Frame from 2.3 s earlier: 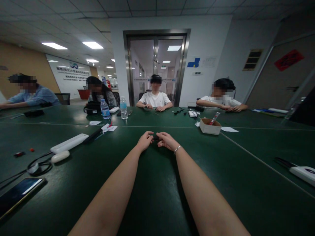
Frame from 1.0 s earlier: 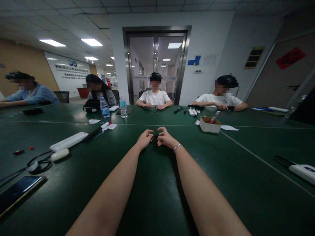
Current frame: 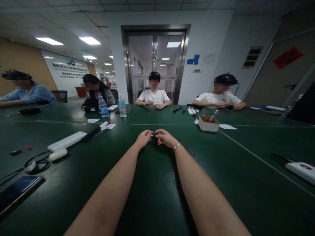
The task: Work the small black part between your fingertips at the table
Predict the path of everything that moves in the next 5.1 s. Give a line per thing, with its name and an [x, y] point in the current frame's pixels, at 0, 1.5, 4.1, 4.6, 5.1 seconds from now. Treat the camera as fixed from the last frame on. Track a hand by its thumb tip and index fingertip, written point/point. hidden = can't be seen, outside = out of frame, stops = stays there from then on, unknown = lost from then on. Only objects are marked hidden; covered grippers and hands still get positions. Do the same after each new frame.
small black part: [154, 135] [153, 136] [204, 164] [162, 134] [161, 133]
right hand: [170, 139]/[171, 135] [170, 140]/[170, 137] [220, 166]/[216, 164] [174, 138]/[175, 136] [175, 138]/[174, 136]

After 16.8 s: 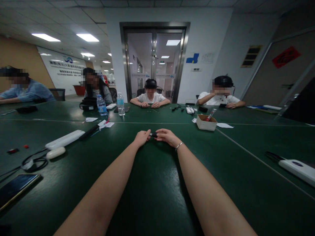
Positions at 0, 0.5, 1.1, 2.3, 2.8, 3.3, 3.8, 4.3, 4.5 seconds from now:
left hand: [166, 133]/[165, 141] [168, 136]/[167, 136] stops

